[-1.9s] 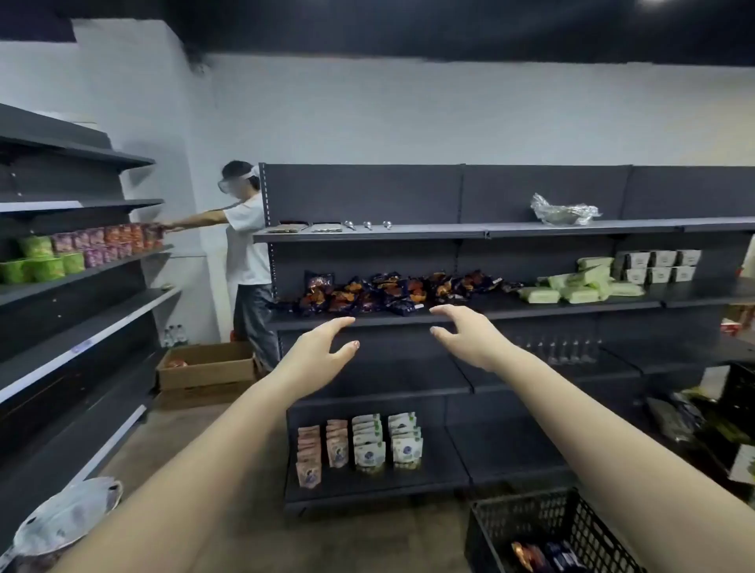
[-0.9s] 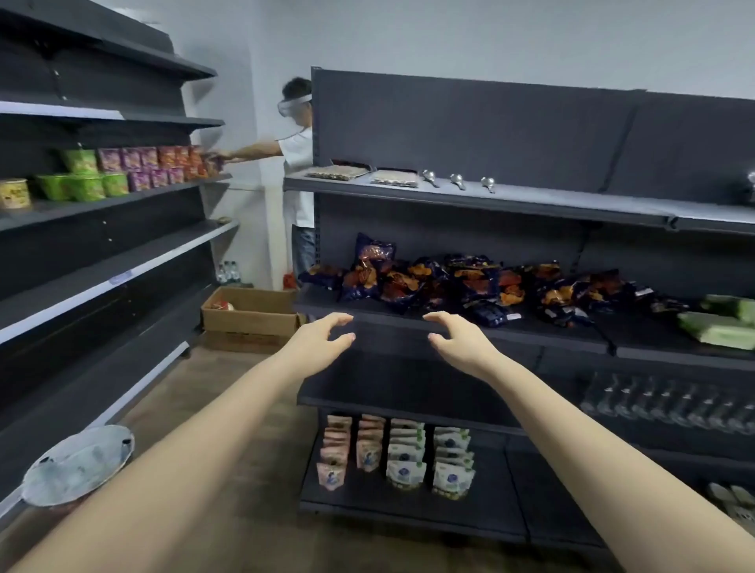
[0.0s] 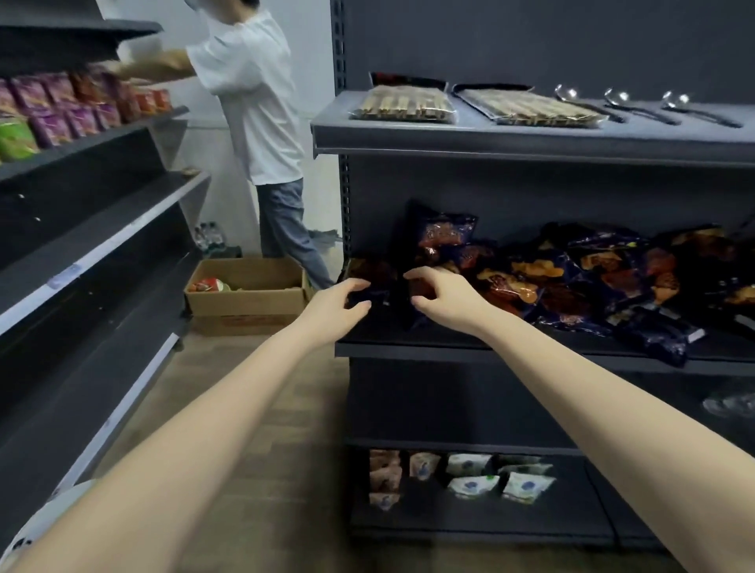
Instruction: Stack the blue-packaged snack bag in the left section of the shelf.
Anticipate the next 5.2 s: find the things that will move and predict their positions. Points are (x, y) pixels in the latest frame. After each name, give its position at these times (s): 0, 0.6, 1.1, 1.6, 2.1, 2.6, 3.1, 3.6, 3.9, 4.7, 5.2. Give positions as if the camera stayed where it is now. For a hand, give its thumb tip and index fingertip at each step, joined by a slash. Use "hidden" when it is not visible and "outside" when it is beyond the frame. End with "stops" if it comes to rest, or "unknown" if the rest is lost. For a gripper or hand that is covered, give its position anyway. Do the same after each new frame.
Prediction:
blue snack bag: (370, 276) (370, 276) (373, 280) (376, 281) (366, 246) (375, 249) (386, 240) (377, 254) (375, 250) stops
left hand: (370, 299)/(369, 278) (367, 261)/(368, 245) (356, 271)/(338, 276) (372, 264)/(367, 261) (368, 256)/(369, 251) (376, 254)/(375, 253) (361, 236)/(349, 225) (370, 242)/(364, 240) (368, 236)/(362, 235) (367, 234)/(351, 231) (369, 232)/(351, 235)
right hand: (414, 297)/(405, 273) (405, 261)/(396, 245) (385, 288)/(385, 258) (387, 296)/(385, 260) (392, 247)/(420, 237) (380, 248)/(382, 253) (395, 242)/(401, 242) (386, 252)/(394, 245) (394, 260)/(413, 231) (400, 288)/(402, 265) (405, 291)/(403, 271)

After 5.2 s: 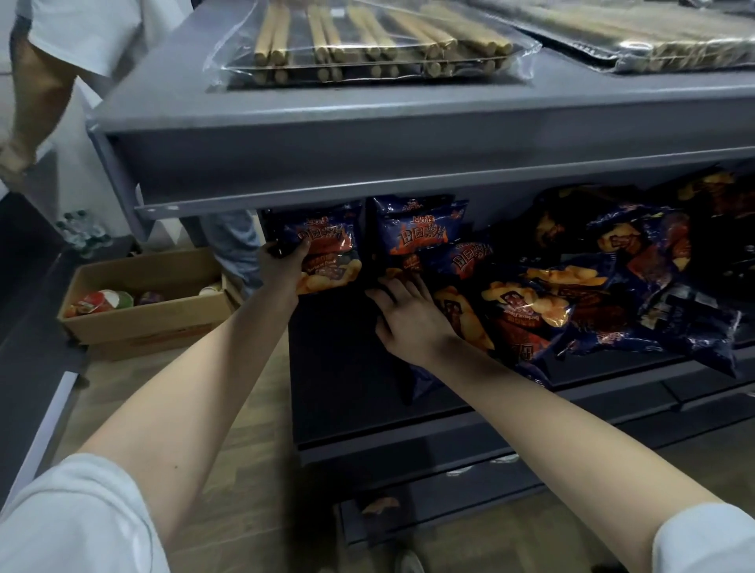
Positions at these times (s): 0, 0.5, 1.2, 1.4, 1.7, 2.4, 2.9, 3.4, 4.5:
blue snack bag: (448, 333) (448, 333) (471, 341) (466, 343) (460, 352) (392, 375) (329, 433) (365, 342) (339, 288)
left hand: (310, 239)/(283, 243) (301, 238)/(281, 234) (455, 334)/(423, 280) (448, 332)/(413, 285) (449, 339)/(416, 298) (382, 345)/(355, 249) (355, 389)/(370, 261) (351, 369)/(318, 300) (335, 301)/(312, 280)
right hand: (382, 326)/(373, 295) (392, 308)/(385, 288) (481, 307)/(467, 292) (484, 320)/(470, 300) (484, 339)/(473, 315) (428, 340)/(422, 296) (347, 409)/(337, 345) (372, 347)/(372, 314) (399, 360)/(399, 318)

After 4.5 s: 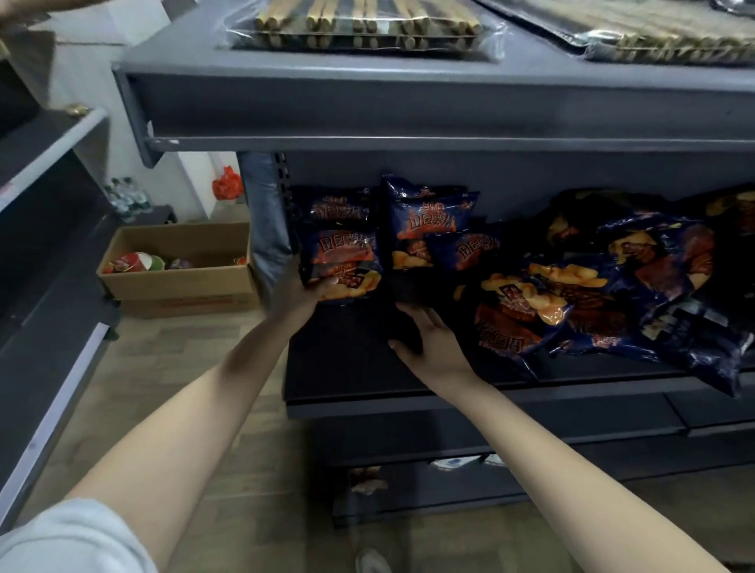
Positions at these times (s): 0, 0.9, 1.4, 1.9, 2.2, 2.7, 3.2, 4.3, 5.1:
blue snack bag: (518, 314) (518, 314) (518, 314) (523, 318) (519, 317) (448, 388) (415, 408) (361, 309) (349, 311)
left hand: (338, 276)/(320, 254) (382, 282)/(363, 256) (463, 323)/(435, 294) (500, 308)/(444, 297) (499, 322)/(467, 297) (422, 357)/(406, 293) (394, 332)/(377, 273) (357, 307)/(330, 285) (335, 305)/(307, 282)
right hand: (391, 338)/(396, 299) (430, 380)/(436, 337) (514, 390)/(520, 348) (530, 381)/(529, 331) (520, 372)/(515, 329) (448, 318)/(445, 248) (399, 366)/(385, 345) (400, 305)/(401, 285) (397, 352)/(399, 308)

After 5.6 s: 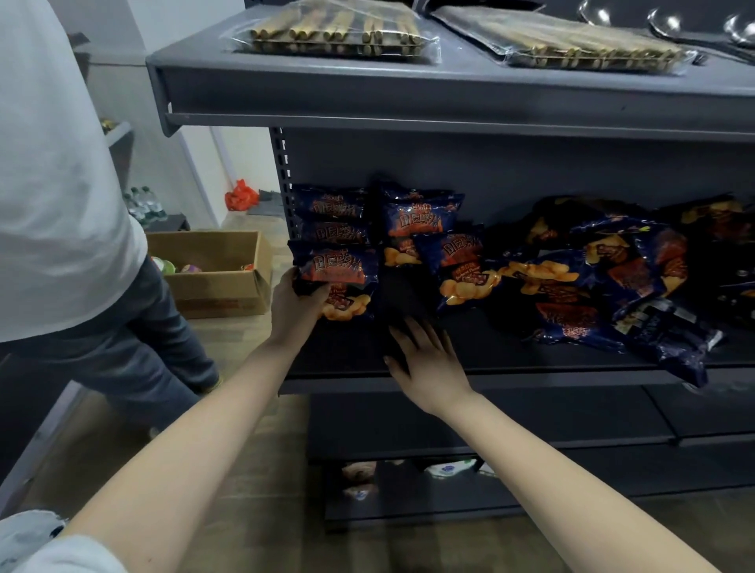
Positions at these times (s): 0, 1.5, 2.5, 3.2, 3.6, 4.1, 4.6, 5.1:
blue snack bag: (336, 281) (336, 262) stops
blue snack bag: (460, 267) (464, 267) (430, 260) (381, 353) (361, 345) (343, 358) (317, 319) (329, 305)
left hand: (328, 283)/(312, 265) (475, 271)/(428, 266) (412, 247)/(400, 207) (356, 337)/(360, 295) (338, 345)/(339, 300) (343, 352)/(324, 314) (313, 314)/(297, 292) (326, 301)/(310, 284)
right hand: (387, 356)/(391, 322) (502, 331)/(506, 298) (475, 290)/(474, 260) (402, 330)/(391, 278) (377, 343)/(361, 316) (349, 359)/(335, 312) (353, 262)/(371, 225) (341, 330)/(351, 294)

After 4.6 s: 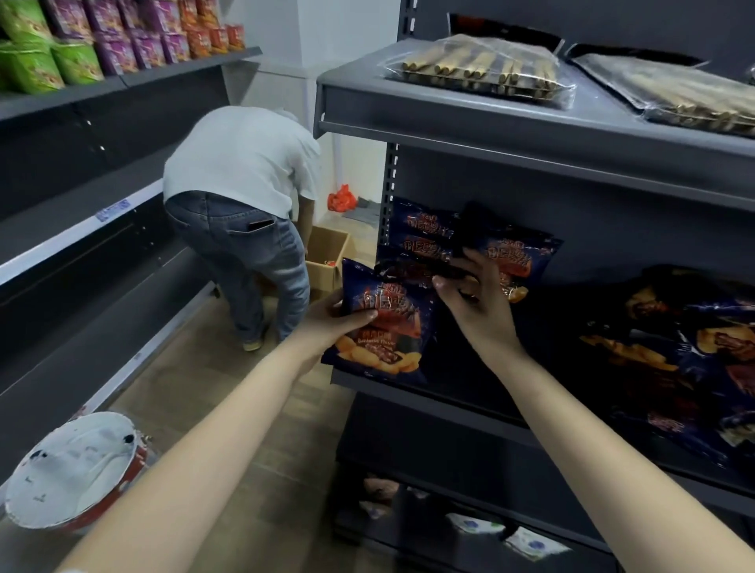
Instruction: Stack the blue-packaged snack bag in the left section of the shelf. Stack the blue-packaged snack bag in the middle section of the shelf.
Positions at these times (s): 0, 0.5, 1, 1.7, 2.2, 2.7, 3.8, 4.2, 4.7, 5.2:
blue snack bag: (383, 323) (398, 313) (414, 306) (401, 316) stops
blue snack bag: (632, 353) (632, 353) (632, 353) (632, 353) (632, 353) (632, 353) (632, 353) (664, 354) (646, 316) (585, 324)
left hand: (382, 317)/(372, 294) (396, 309)/(386, 290) (387, 318)/(379, 277) (367, 345)/(358, 308) (365, 348)/(355, 313) (387, 331)/(373, 287) (638, 374)/(652, 306) (643, 363)/(654, 321) (649, 323)/(637, 296) (565, 319)/(566, 319)
right hand: (432, 279)/(458, 248) (402, 340)/(420, 309) (415, 329)/(434, 303) (404, 339)/(442, 304) (399, 348)/(456, 304) (419, 343)/(475, 299) (705, 385)/(736, 352) (727, 412)/outside (698, 401)/(728, 372) (630, 370)/(634, 356)

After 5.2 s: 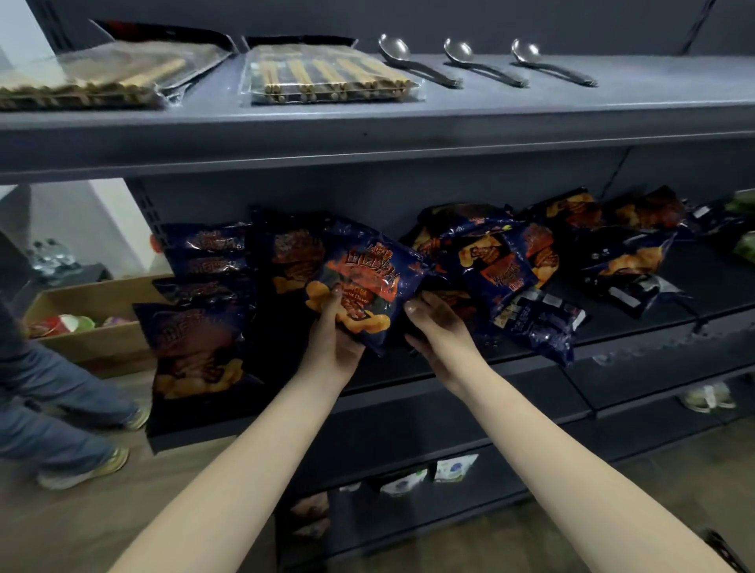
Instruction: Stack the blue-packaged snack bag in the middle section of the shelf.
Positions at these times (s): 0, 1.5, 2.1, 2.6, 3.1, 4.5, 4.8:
blue snack bag: (363, 284) (360, 267) (304, 273) (295, 272) (299, 277) stops
blue snack bag: (454, 310) (454, 310) (454, 310) (454, 310) (444, 317) (425, 311) (413, 308)
left hand: (343, 287)/(355, 285) (343, 323)/(314, 297) (326, 343)/(316, 320) (331, 342)/(325, 319) (448, 332)/(438, 287) (389, 288)/(407, 297) (343, 292)/(355, 289)
right hand: (405, 307)/(414, 292) (371, 265)/(372, 252) (318, 274)/(327, 262) (323, 273)/(348, 251) (445, 261)/(458, 241) (454, 331)/(440, 317) (427, 329)/(432, 311)

